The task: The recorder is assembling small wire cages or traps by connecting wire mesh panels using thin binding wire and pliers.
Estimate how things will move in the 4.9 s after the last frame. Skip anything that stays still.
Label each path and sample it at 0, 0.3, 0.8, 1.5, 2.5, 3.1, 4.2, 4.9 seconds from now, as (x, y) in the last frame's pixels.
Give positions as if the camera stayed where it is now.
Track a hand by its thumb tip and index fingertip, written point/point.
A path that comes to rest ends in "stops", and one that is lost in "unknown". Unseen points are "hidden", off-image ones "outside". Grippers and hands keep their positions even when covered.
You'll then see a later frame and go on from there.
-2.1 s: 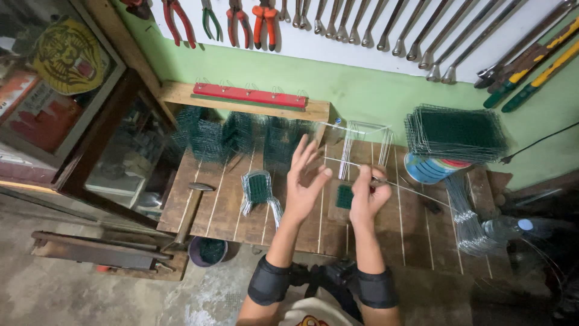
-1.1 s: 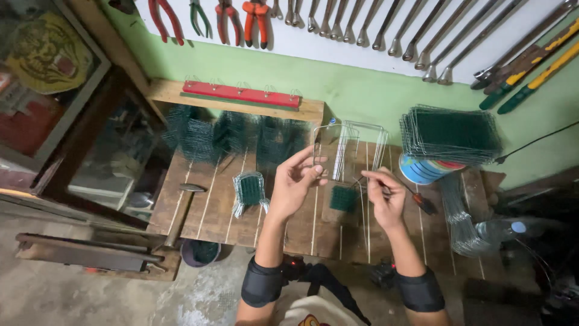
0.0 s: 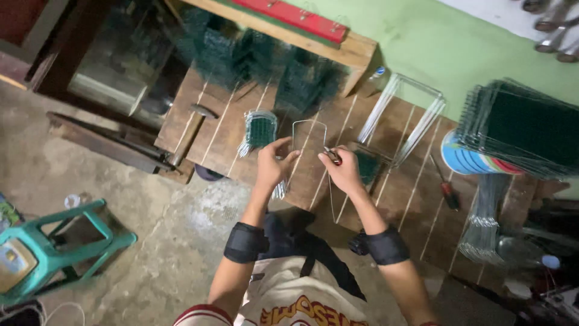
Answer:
red and black needle-nose pliers: (333, 157) (314, 160) (305, 160) (305, 162) (328, 159) (382, 130) (378, 146) (366, 152)
bent wire door frame with mesh: (309, 140) (300, 144) (295, 148) (292, 149) (296, 146) hidden hidden hidden
left hand: (298, 155)/(290, 140) (285, 154)/(284, 142) (285, 156)/(281, 145) (284, 157)/(276, 149) (285, 153)/(277, 137) (310, 142)/(297, 112) (339, 137)/(341, 124) (342, 144)/(342, 139)
right hand: (320, 156)/(328, 159) (308, 160)/(313, 159) (304, 160)/(309, 158) (300, 161)/(309, 164) (322, 163)/(315, 155) (369, 142)/(349, 121) (369, 145)/(370, 139) (364, 152)/(363, 145)

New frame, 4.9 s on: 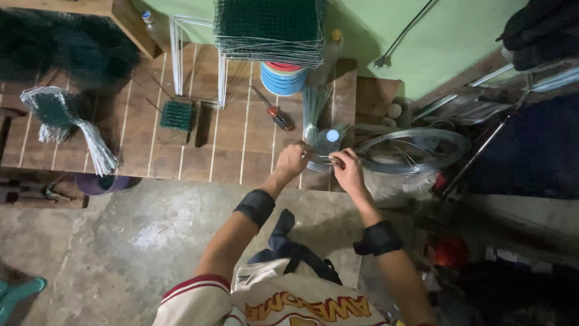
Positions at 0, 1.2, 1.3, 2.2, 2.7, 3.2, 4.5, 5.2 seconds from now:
red and black needle-nose pliers: (337, 160) (372, 144) (383, 143) (389, 155) (391, 160) (400, 161) (442, 151) (447, 171)
bent wire frame with long tail: (318, 155) (346, 99) (349, 94) (328, 109) (333, 111) (328, 110) (400, 142) (402, 144)
small green wire mesh panel: hidden hidden hidden (371, 146) (373, 151) (374, 153) (411, 125) (409, 143)
left hand: (313, 154)/(314, 149) (332, 120)/(332, 109) (332, 114)/(332, 103) (314, 121)/(313, 108) (320, 120)/(318, 108) (315, 122)/(313, 109) (368, 141)/(378, 101) (368, 153)/(392, 127)
right hand: (334, 161)/(332, 155) (371, 150)/(375, 137) (369, 156)/(372, 143) (372, 166)/(389, 132) (376, 169)/(393, 135) (382, 168)/(401, 133) (431, 127)/(435, 127) (444, 144)/(467, 132)

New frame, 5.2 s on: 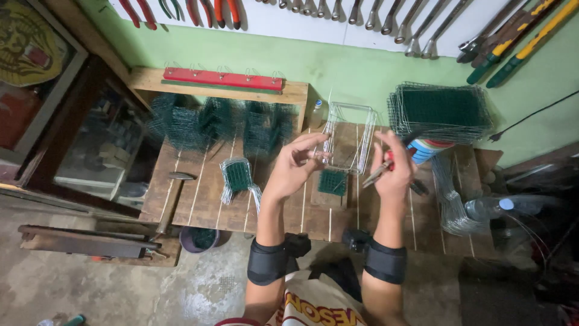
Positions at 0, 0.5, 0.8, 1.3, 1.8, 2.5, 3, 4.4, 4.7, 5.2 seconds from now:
red and black needle-nose pliers: (385, 167) (386, 167) (381, 159) (378, 163) (380, 163) (378, 166) (383, 169) (397, 154) (400, 153) (387, 173)
small green wire mesh panel: (347, 148) (349, 146) (342, 135) (338, 140) (335, 141) (333, 142) (334, 144) (334, 159) (335, 158) (336, 149)
left hand: (316, 162)/(329, 136) (320, 167)/(334, 138) (325, 146)/(318, 121) (340, 164)/(336, 128) (336, 163)/(333, 128) (335, 169)/(335, 129) (336, 170)/(331, 123) (330, 185)/(338, 137) (333, 185)/(338, 136) (336, 175)/(334, 130)
right hand: (378, 144)/(390, 131) (370, 148)/(370, 142) (360, 148)/(364, 140) (360, 146)/(362, 137) (366, 145)/(362, 139) (364, 147)/(356, 141) (368, 153)/(361, 141) (371, 165)/(368, 162) (383, 165)/(370, 160) (369, 157)/(368, 155)

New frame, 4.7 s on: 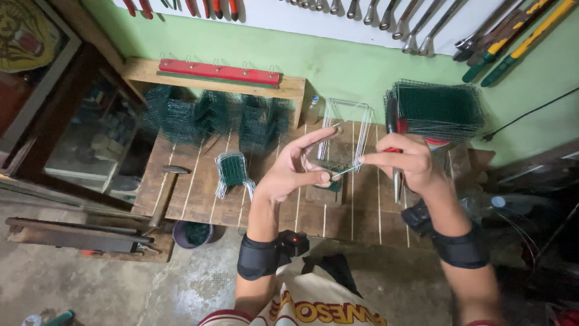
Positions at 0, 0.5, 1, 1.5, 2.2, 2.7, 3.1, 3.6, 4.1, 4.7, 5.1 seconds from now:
red and black needle-nose pliers: (395, 149) (382, 171) (378, 168) (363, 154) (358, 150) (357, 151) (359, 152) (371, 149) (371, 145) (359, 157) (356, 162)
bent wire frame with long tail: (333, 152) (332, 144) (331, 139) (323, 132) (322, 134) (321, 136) (323, 136) (328, 155) (327, 148) (325, 140) (330, 143)
small green wire mesh panel: (331, 154) (331, 146) (331, 141) (323, 134) (322, 136) (321, 137) (324, 138) (327, 156) (328, 149) (332, 139) (335, 142)
left hand: (328, 181)/(334, 132) (332, 171)/(331, 127) (331, 167)/(330, 127) (324, 158)/(317, 121) (323, 158)/(317, 123) (321, 159)/(319, 125) (324, 162)/(319, 124) (324, 175)/(328, 133) (325, 172)/(325, 129) (327, 152)/(326, 122) (330, 155)/(333, 129)
right hand: (378, 162)/(365, 157) (365, 155)/(363, 152) (361, 151)/(359, 147) (363, 140)/(351, 152) (352, 146)/(357, 154) (350, 145)/(351, 147) (351, 148)/(352, 154) (356, 166)/(365, 152) (356, 157)/(364, 145) (360, 152)/(350, 158) (359, 148)/(348, 152)

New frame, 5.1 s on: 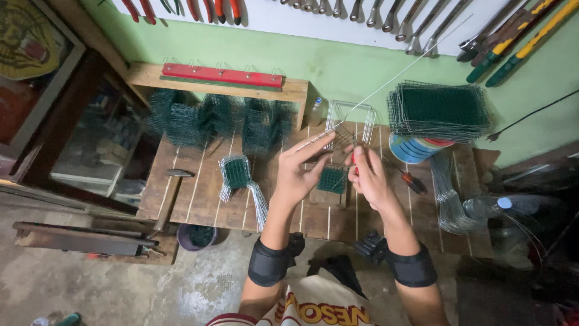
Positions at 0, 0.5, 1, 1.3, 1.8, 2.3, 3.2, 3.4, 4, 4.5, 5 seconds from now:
red and black needle-nose pliers: (356, 163) (354, 160) (354, 160) (357, 160) (369, 156) (373, 156) (376, 149) (371, 145) (373, 154) (378, 146) (387, 136)
bent wire frame with long tail: (329, 145) (327, 143) (328, 143) (327, 142) (328, 145) (331, 149) (339, 154) (335, 152) (329, 138) (336, 139) (328, 138)
small green wire mesh panel: (335, 145) (333, 144) (333, 143) (327, 145) (328, 148) (329, 152) (335, 156) (333, 153) (331, 142) (338, 139) (339, 124)
left hand: (329, 158)/(332, 132) (327, 158)/(329, 132) (329, 159)/(329, 131) (328, 163)/(322, 130) (329, 167)/(322, 132) (331, 171)/(324, 138) (335, 176)/(331, 135) (334, 175)/(329, 133) (333, 160)/(320, 126) (312, 143)/(307, 122) (314, 142)/(302, 121)
right hand: (359, 149)/(348, 153) (359, 146)/(346, 156) (359, 144)/(349, 159) (359, 149)/(352, 162) (359, 158)/(361, 149) (362, 163)/(364, 154) (375, 166)/(368, 152) (371, 161)/(363, 149) (356, 146)/(353, 137) (360, 134)/(356, 138) (375, 127)/(369, 121)

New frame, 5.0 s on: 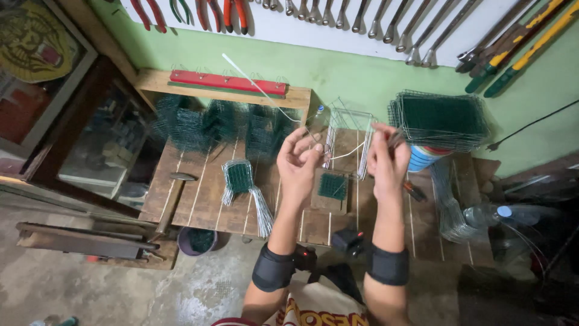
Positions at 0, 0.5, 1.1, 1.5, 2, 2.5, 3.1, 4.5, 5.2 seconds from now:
red and black needle-nose pliers: (391, 143) (385, 155) (387, 159) (375, 163) (386, 160) (385, 161) (378, 162) (373, 174) (368, 167)
bent wire frame with long tail: (333, 145) (338, 152) (341, 158) (344, 154) (344, 149) (345, 149) (342, 149) (341, 146) (339, 145)
small green wire mesh panel: (344, 131) (351, 134) (354, 135) (354, 132) (357, 128) (358, 129) (354, 131) (349, 131) (347, 130)
left hand: (319, 149)/(307, 129) (344, 158)/(336, 142) (345, 159)/(338, 143) (339, 156)/(332, 142) (330, 153)/(326, 139) (330, 153)/(330, 144) (329, 149)/(328, 140) stops
right hand: (379, 134)/(373, 129) (373, 143)/(366, 140) (380, 141)/(372, 136) (351, 157)/(355, 143) (363, 155)/(365, 140) (365, 155)/(368, 141) (358, 155)/(364, 140) (353, 163)/(356, 152) (351, 160)/(352, 148)

